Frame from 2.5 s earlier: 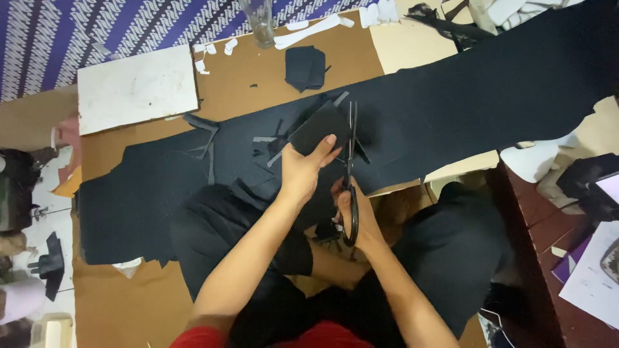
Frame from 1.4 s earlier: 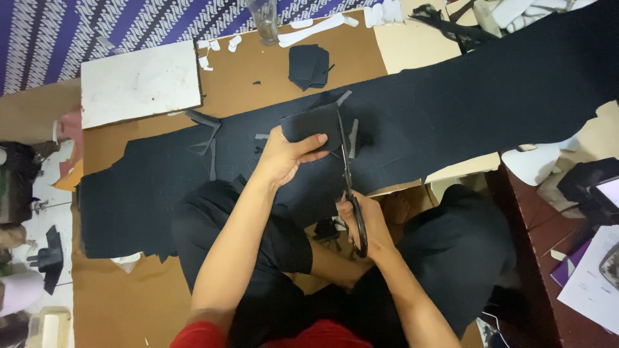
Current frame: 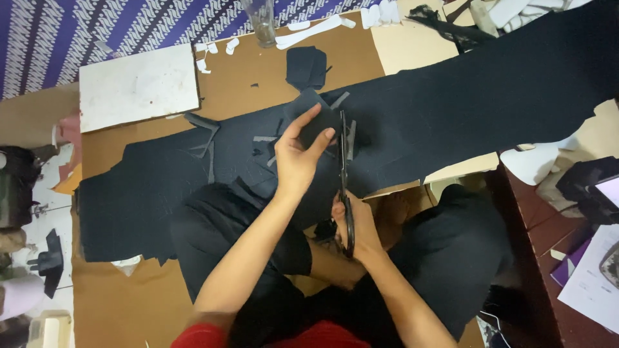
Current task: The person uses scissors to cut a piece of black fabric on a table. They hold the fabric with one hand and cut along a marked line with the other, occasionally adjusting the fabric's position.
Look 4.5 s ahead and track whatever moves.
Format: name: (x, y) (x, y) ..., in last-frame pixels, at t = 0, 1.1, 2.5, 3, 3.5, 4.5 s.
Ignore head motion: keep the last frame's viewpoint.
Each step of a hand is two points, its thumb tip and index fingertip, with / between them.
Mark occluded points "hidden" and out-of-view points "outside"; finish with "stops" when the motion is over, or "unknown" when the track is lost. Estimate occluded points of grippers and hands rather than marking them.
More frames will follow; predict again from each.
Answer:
large black-handled scissors: (344, 182) (340, 181) (349, 177) (351, 173) (384, 155) (390, 155)
small black fabric patch: (310, 116) (305, 117) (322, 132) (326, 135) (333, 152) (307, 93)
left hand: (331, 132)/(319, 106) (330, 136)/(318, 104) (340, 151)/(334, 115) (343, 157)/(337, 121) (330, 169)/(326, 139) (298, 101)/(295, 103)
right hand: (334, 200)/(331, 215) (332, 199)/(335, 218) (341, 189)/(344, 211) (342, 186)/(343, 205) (356, 167)/(357, 177) (347, 169)/(362, 170)

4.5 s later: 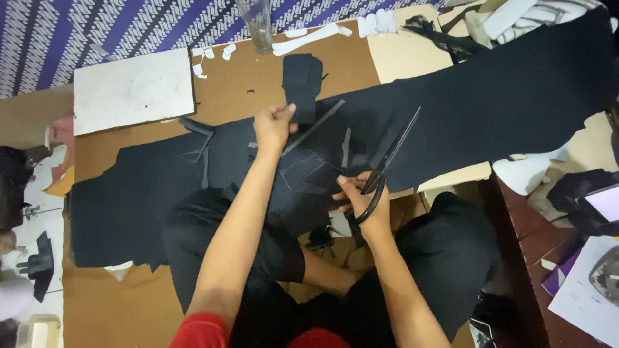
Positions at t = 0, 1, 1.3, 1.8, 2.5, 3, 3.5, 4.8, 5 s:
large black-handled scissors: (383, 164) (400, 164) (366, 162) (341, 183) (414, 163) (405, 157) (404, 155) (416, 138) (409, 136)
small black fabric patch: (301, 102) (302, 76) stops
marked black fabric panel with grey edge: (314, 169) (314, 169) (314, 169) (316, 166) (336, 164) (321, 149) (321, 166) (330, 153) (327, 135)
narrow grey-edged fabric scrap: (346, 146) (346, 146) (280, 124) (265, 124) (265, 124) (265, 124) (265, 124) (265, 124) hidden
left hand: (292, 108)/(289, 110) (339, 159)/(336, 153) (279, 145)/(255, 124) (321, 199)/(313, 188) (256, 157)/(239, 131) (292, 164)/(294, 143) (298, 150)/(310, 163) (326, 148)/(339, 157) (334, 130)/(334, 108)
right hand: (340, 178)/(355, 179) (370, 169)/(382, 173) (340, 184)/(361, 182) (334, 214)/(350, 200) (362, 175)/(380, 172) (361, 180)/(379, 176) (347, 178)/(369, 174) (358, 163)/(374, 157) (354, 163)/(369, 159)

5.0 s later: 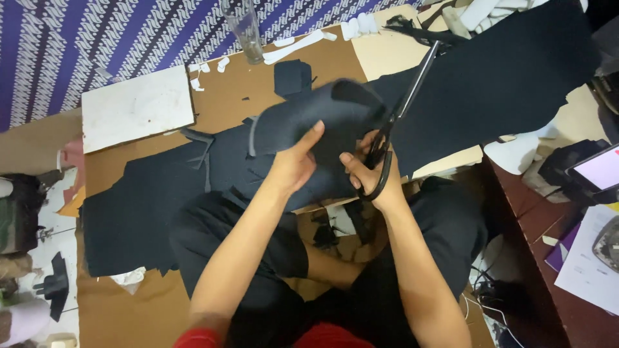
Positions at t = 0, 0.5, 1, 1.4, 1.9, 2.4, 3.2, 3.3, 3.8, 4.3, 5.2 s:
large black-handled scissors: (394, 121) (345, 176) (335, 176) (334, 175) (334, 178) (338, 176) (339, 173) (342, 173) (344, 173) (347, 167) (333, 183)
marked black fabric panel with grey edge: (314, 124) (275, 103) (282, 117) (281, 115) (279, 113) (284, 116) (286, 117) (291, 122) (292, 122) (293, 119) (271, 109)
left hand: (323, 122)/(322, 103) (294, 128)/(285, 143) (308, 130)/(298, 143) (306, 130)/(298, 148) (305, 133)/(299, 147) (315, 134)/(311, 118) (311, 133)/(309, 114) (321, 140)/(315, 121) (318, 141)/(314, 121) (325, 143)/(318, 119) (299, 138)/(286, 99)
right hand: (345, 152)/(359, 147) (337, 192)/(326, 190) (324, 190)/(321, 194) (325, 194)/(323, 199) (324, 193)/(330, 211) (330, 193)/(328, 202) (326, 195)/(333, 209) (328, 192)/(333, 203) (333, 192)/(337, 210) (342, 188)/(328, 193) (336, 209)/(331, 222)

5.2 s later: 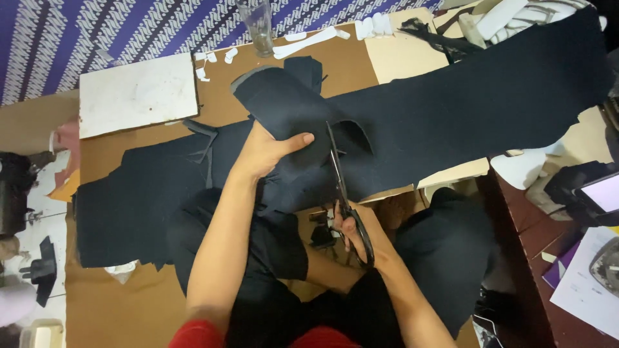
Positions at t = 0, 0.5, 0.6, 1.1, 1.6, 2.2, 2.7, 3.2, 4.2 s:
large black-handled scissors: (341, 189) (336, 196) (336, 196) (336, 198) (345, 190) (344, 189) (340, 192) (335, 174) (333, 178)
marked black fabric panel with grey edge: (290, 111) (289, 114) (288, 114) (298, 124) (318, 110) (330, 121) (340, 122) (361, 109) (344, 141)
left hand: (310, 140)/(298, 98) (302, 147)/(295, 96) (300, 148)/(294, 96) (309, 161)/(308, 101) (318, 142)/(311, 88) (320, 156)/(320, 102) (310, 145)/(311, 89) (331, 119)/(318, 95) (315, 129)/(306, 83)
right hand: (344, 216)/(336, 227) (334, 221)/(340, 237) (332, 222)/(340, 235) (329, 227)/(335, 235) (335, 212)/(344, 230) (332, 219)/(337, 232) (348, 213)/(335, 232) (322, 188)/(317, 197) (326, 196)/(324, 213)

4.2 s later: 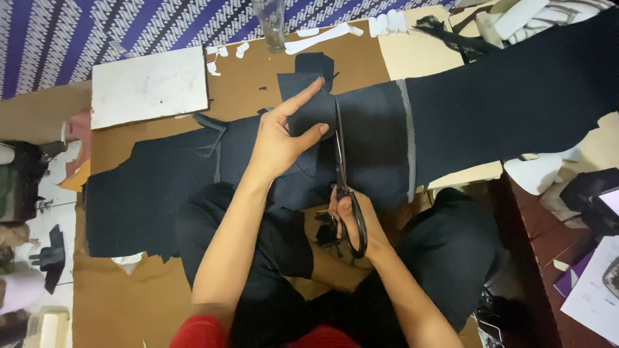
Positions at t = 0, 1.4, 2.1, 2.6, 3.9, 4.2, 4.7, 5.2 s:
large black-handled scissors: (342, 177) (331, 154) (331, 155) (390, 130) (348, 165) stops
small black fabric patch: (306, 104) (306, 98) (310, 110) (329, 134) (322, 120) stops
left hand: (327, 126)/(320, 79) (321, 116)/(318, 72) (321, 122)/(316, 78) (327, 148)/(333, 112) (337, 122)/(334, 125) (337, 120)/(334, 124) (338, 120)/(335, 122) (335, 124)/(331, 127)
right hand: (335, 195)/(332, 212) (320, 171)/(326, 192) (319, 169)/(323, 190) (344, 153)/(355, 145) (341, 184)/(331, 185) (336, 180)/(330, 195) (339, 185)/(331, 187) (340, 182)/(334, 197)

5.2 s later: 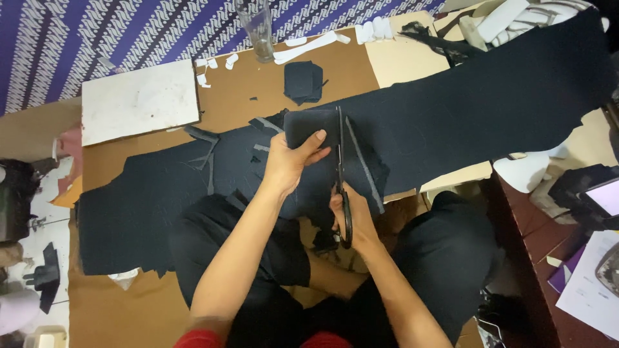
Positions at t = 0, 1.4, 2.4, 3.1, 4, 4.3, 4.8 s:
large black-handled scissors: (340, 174) (413, 152) (414, 141) (434, 164) stops
marked black fabric panel with grey edge: (355, 172) (337, 166) (306, 126) (323, 125) stops
small black fabric patch: (311, 128) (302, 82) hidden hidden hidden hidden hidden
left hand: (325, 133)/(321, 135) (316, 172)/(303, 171) (286, 137)/(284, 109) (300, 138)/(302, 111) (284, 128)/(283, 103) (285, 130)/(283, 103) (289, 133)/(286, 104)
right hand: (333, 190)/(328, 205) (388, 162)/(406, 163) (357, 163)/(376, 160) (369, 169)/(394, 170) stops

